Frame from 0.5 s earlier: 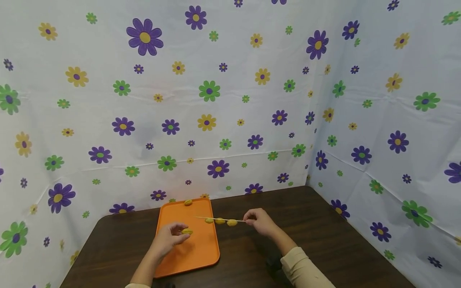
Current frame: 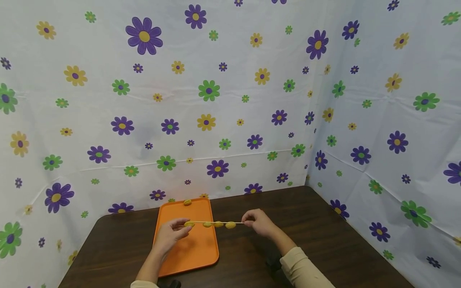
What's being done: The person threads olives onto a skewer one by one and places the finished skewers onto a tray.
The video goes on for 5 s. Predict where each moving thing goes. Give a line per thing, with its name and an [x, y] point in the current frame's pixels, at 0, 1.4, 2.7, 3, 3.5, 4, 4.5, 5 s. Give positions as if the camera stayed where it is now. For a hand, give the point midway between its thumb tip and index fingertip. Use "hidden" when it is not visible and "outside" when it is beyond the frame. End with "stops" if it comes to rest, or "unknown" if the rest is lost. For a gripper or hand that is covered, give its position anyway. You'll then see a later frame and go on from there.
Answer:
wooden skewer with olives: [220, 222] [218, 225] [214, 227] [213, 226] [210, 210] [203, 212] [201, 214] [200, 215]
green olive: [189, 224] [189, 224] [192, 230] [191, 229] [189, 206] [183, 206] [180, 210] [178, 211]
left hand: [189, 226] [189, 225] [192, 231] [191, 230] [203, 228] [212, 221] [212, 222] [214, 224]
right hand: [244, 225] [241, 228] [238, 228] [237, 227] [233, 221] [225, 224] stops

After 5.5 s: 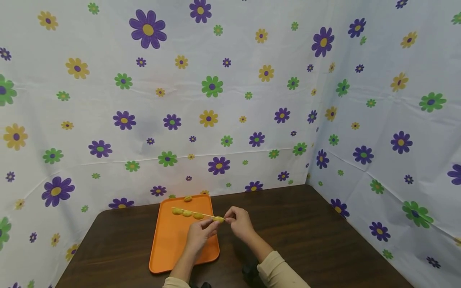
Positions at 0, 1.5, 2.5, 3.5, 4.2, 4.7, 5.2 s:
wooden skewer with olives: [200, 214] [201, 219] [205, 216] [203, 222] [205, 217] [206, 220] [206, 221]
green olive: [177, 211] [178, 216] [183, 215] [181, 219] [184, 216] [186, 218] [190, 221]
left hand: [216, 221] [207, 223] [192, 217] [199, 224] [187, 220] [181, 218] [187, 222]
right hand: [226, 221] [226, 229] [230, 224] [229, 231] [231, 226] stops

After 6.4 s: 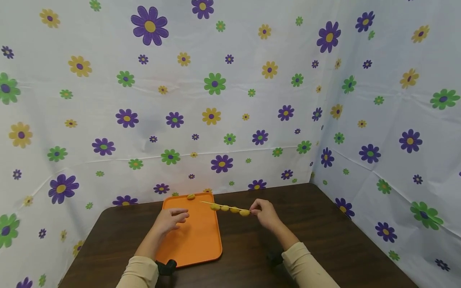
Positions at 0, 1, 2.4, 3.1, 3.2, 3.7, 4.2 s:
wooden skewer with olives: [225, 206] [236, 201] [237, 202] [234, 204] [233, 205] [234, 203] [230, 201]
green olive: [215, 207] [224, 201] [226, 202] [223, 204] [222, 205] [222, 203] [219, 202]
green olive: [191, 196] [191, 196] [196, 202] [192, 208] [192, 208] [188, 207] [183, 203]
left hand: [185, 215] [183, 203] [193, 207] [191, 211] [190, 211] [187, 211] [182, 207]

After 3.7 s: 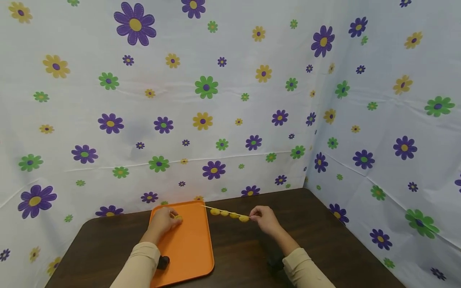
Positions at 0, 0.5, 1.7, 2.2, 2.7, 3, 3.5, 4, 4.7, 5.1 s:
wooden skewer with olives: [227, 211] [223, 210] [210, 207] [207, 210] [206, 212] [206, 212] [205, 214] [205, 214] [205, 217] [205, 218]
green olive: [215, 212] [211, 211] [198, 210] [195, 214] [194, 215] [194, 216] [194, 218] [194, 218] [194, 221] [193, 222]
right hand: [250, 219] [247, 217] [234, 208] [230, 210] [230, 212] [230, 212] [229, 214] stops

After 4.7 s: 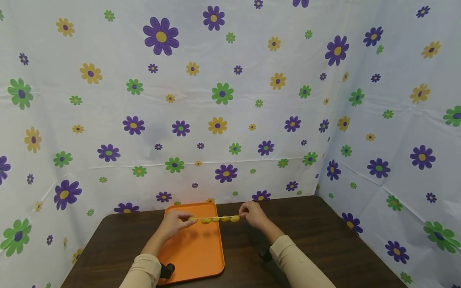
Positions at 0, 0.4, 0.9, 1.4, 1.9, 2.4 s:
green olive: [206, 221] [205, 222] [205, 224] [204, 225] [200, 221] [196, 219]
left hand: [193, 222] [194, 223] [195, 226] [195, 226] [190, 222] [177, 221]

